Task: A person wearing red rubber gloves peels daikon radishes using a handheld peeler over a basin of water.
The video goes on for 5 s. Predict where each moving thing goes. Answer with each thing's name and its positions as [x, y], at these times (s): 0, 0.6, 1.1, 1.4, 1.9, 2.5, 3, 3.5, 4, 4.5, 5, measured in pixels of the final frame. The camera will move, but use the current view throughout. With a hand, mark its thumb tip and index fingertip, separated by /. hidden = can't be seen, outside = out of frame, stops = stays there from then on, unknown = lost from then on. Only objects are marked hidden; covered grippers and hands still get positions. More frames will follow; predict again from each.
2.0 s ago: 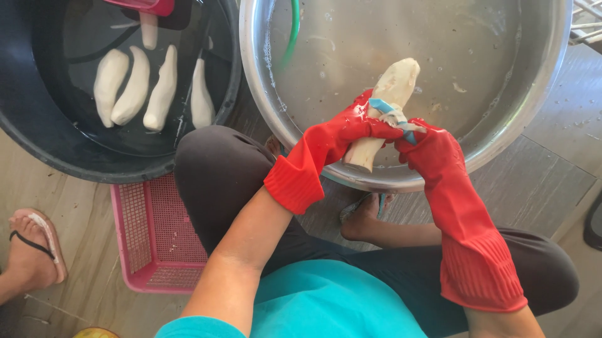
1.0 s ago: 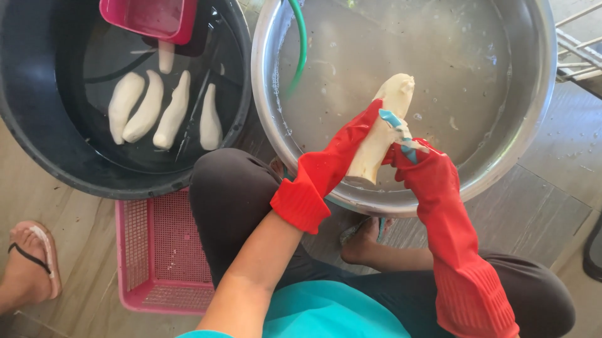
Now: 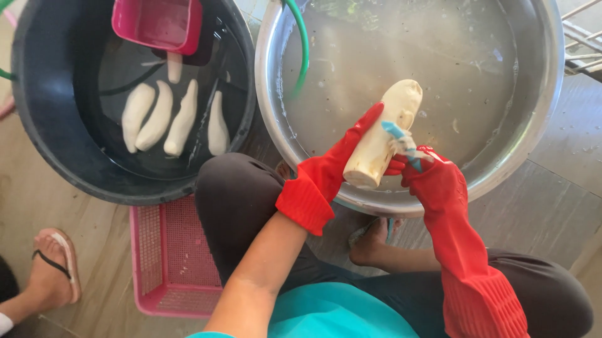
thick white daikon radish: [383, 134] [398, 144] [389, 126] [389, 123] [343, 110] [366, 121] [399, 116] [373, 92] [391, 99] [396, 104] [396, 107]
light blue handheld peeler: [409, 152] [441, 131] [430, 155] [421, 152] [426, 143] [442, 98] [456, 128] [388, 149] [385, 160] [411, 134] [412, 133]
left hand: [382, 104]/[414, 139] [386, 114]/[417, 144] [387, 106]/[392, 95] [381, 99]/[398, 111] [356, 124]/[327, 102] [378, 111]/[363, 112] [395, 91]/[407, 108] [368, 69]/[378, 82] [387, 80]/[392, 83] [392, 81]/[401, 91] [389, 83]/[400, 93]
right hand: [402, 174]/[403, 187] [424, 135]/[415, 158] [425, 163]/[427, 190] [407, 163]/[409, 188] [409, 142]/[410, 143] [420, 104]/[420, 96] [440, 127]/[423, 130] [381, 157]/[385, 176] [395, 178]/[390, 185] [402, 149]/[403, 165] [403, 152]/[405, 160]

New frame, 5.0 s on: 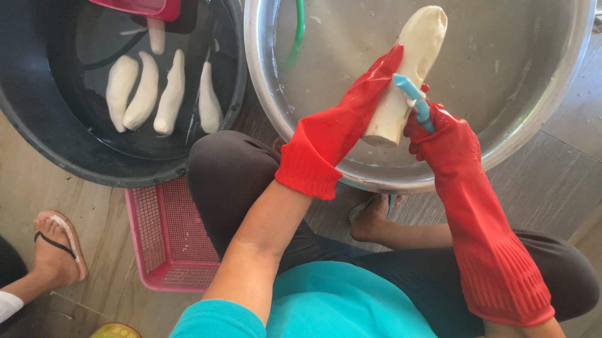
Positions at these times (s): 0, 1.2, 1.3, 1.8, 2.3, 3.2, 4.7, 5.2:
light blue handheld peeler: [420, 105] [405, 120] [425, 102] [428, 108] [430, 98] [432, 108] [436, 103] [441, 96]
left hand: [398, 48]/[409, 60] [390, 48]/[404, 58] [399, 56]/[414, 67] [397, 44]/[410, 82] [406, 58]/[415, 61] [398, 44]/[412, 54] [400, 51]/[426, 77] [407, 58]/[434, 90]
right hand: [410, 128]/[412, 136] [416, 141]/[407, 145] [421, 128]/[415, 131] [420, 126]/[415, 132] [422, 123]/[422, 127] [417, 120]/[415, 137] [423, 116]/[420, 131] [435, 118]/[427, 126]

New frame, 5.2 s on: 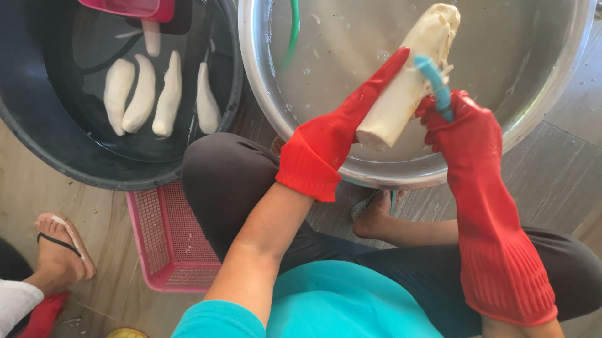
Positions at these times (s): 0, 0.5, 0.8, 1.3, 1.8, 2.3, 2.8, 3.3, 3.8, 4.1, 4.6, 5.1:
thick white daikon radish: [408, 77] [402, 73] [396, 70] [402, 78] [405, 86] [401, 87] [408, 92] [397, 79] [405, 84] [395, 76] [384, 70] [385, 71]
light blue handheld peeler: [440, 89] [422, 100] [400, 129] [410, 124] [430, 104] [417, 110] [458, 85] [406, 127] [449, 85] [430, 108] [393, 135] [402, 126]
left hand: [404, 52]/[434, 83] [396, 48]/[421, 65] [393, 45]/[419, 70] [394, 49]/[417, 74] [391, 79]/[417, 90] [392, 86]/[413, 87] [411, 66]/[417, 82] [391, 52]/[410, 72] [402, 58]/[421, 81] [384, 53]/[418, 74] [374, 46]/[401, 59] [376, 48]/[403, 67]
right hand: [435, 112]/[428, 121] [420, 120]/[415, 139] [398, 137]/[400, 154] [405, 133]/[407, 155] [418, 140]/[423, 141] [407, 140]/[410, 143] [446, 111]/[439, 124] [397, 139]/[401, 162] [433, 115]/[426, 123] [416, 122]/[415, 141] [395, 144]/[410, 157] [403, 147]/[402, 156]

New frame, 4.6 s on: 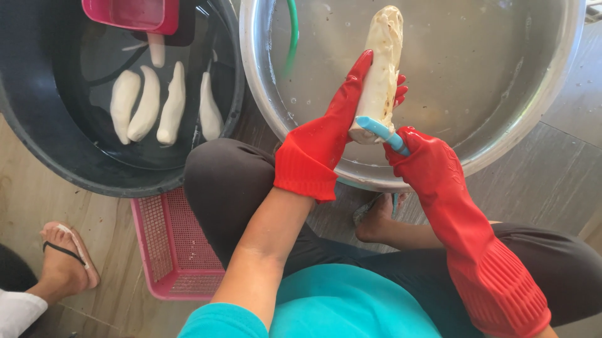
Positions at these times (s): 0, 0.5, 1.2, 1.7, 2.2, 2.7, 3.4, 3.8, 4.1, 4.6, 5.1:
thick white daikon radish: [379, 76] [380, 76] [390, 92] [397, 104] [375, 107] [345, 95] [387, 100] [381, 114] [380, 113] [385, 118] [381, 109]
light blue handheld peeler: [390, 138] [398, 129] [404, 120] [455, 80] [450, 89] [414, 98] [447, 74] [428, 89] [423, 89] [450, 72] [406, 99]
left hand: [368, 53]/[395, 65] [369, 55]/[398, 72] [394, 69]/[396, 67] [413, 77]/[412, 83] [395, 109]/[375, 81] [354, 115]/[331, 95] [405, 116]/[381, 88] [408, 131]/[367, 107] [420, 115]/[368, 106] [417, 121]/[380, 111] [412, 115]/[389, 104]
right hand: [393, 147]/[407, 160] [399, 149]/[399, 158] [402, 141]/[407, 156] [434, 110]/[434, 120] [431, 103]/[437, 104] [400, 97]/[408, 97] [426, 91]/[433, 102] [416, 104]/[417, 117] [416, 106]/[418, 118] [433, 92]/[431, 105] [402, 115]/[408, 129]

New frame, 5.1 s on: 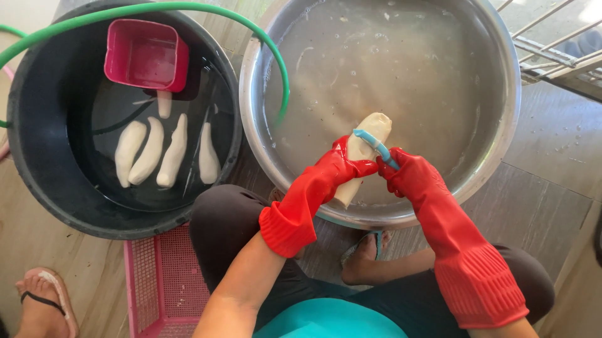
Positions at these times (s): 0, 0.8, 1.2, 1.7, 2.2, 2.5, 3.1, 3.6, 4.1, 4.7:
thick white daikon radish: [361, 160] [365, 156] [370, 158] [372, 155] [371, 157] [378, 164] [371, 175] [366, 172] [362, 167] [370, 170]
light blue handheld peeler: [383, 151] [398, 142] [407, 135] [410, 138] [412, 134] [441, 132] [426, 129] [406, 141] [397, 149] [422, 138]
left hand: [387, 165]/[368, 155] [386, 161]/[372, 146] [384, 155]/[373, 147] [380, 146]/[378, 145] [377, 148]/[381, 146] [388, 157]/[392, 158] [392, 171]/[385, 161] [389, 163]/[382, 155] [379, 152]/[379, 152] [391, 166]/[387, 150]
right hand: [380, 164]/[386, 176] [388, 157]/[393, 166] [397, 154]/[399, 160] [403, 158]/[401, 160] [401, 148]/[402, 154] [425, 118]/[418, 120] [407, 136]/[409, 146] [398, 162]/[400, 165] [392, 167]/[398, 173] [408, 149]/[410, 161]

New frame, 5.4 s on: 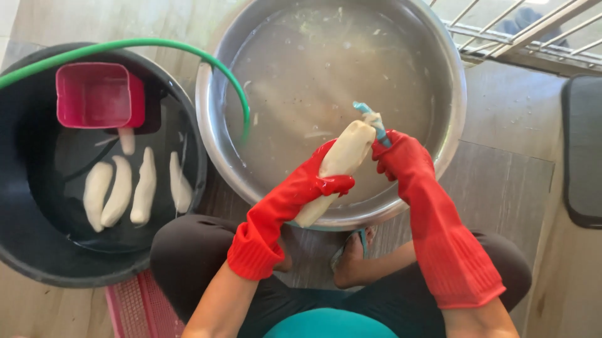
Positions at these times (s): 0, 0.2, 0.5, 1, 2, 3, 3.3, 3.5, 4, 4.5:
thick white daikon radish: [337, 171] [336, 169] [330, 148] [337, 154] [333, 154] [335, 153] [330, 153] [330, 154] [322, 149] [300, 158]
light blue handheld peeler: [378, 130] [389, 126] [369, 135] [379, 133] [378, 138] [367, 146] [364, 147] [365, 143] [372, 144] [366, 153]
left hand: [355, 177]/[353, 150] [351, 180]/[347, 157] [337, 175]/[332, 162] [333, 179]/[326, 162] [326, 182]/[318, 158] [326, 181]/[317, 152] [327, 181]/[317, 150] [327, 181]/[317, 148] [329, 171]/[314, 140] [314, 170]/[288, 153]
right hand: [371, 150]/[374, 156] [376, 142]/[381, 151] [364, 154]/[371, 165] [368, 148]/[372, 157] [370, 161]/[375, 169] [363, 178]/[368, 180] [364, 182]/[367, 180] [361, 169]/[367, 178] [368, 158]/[371, 154] [346, 169]/[368, 164]

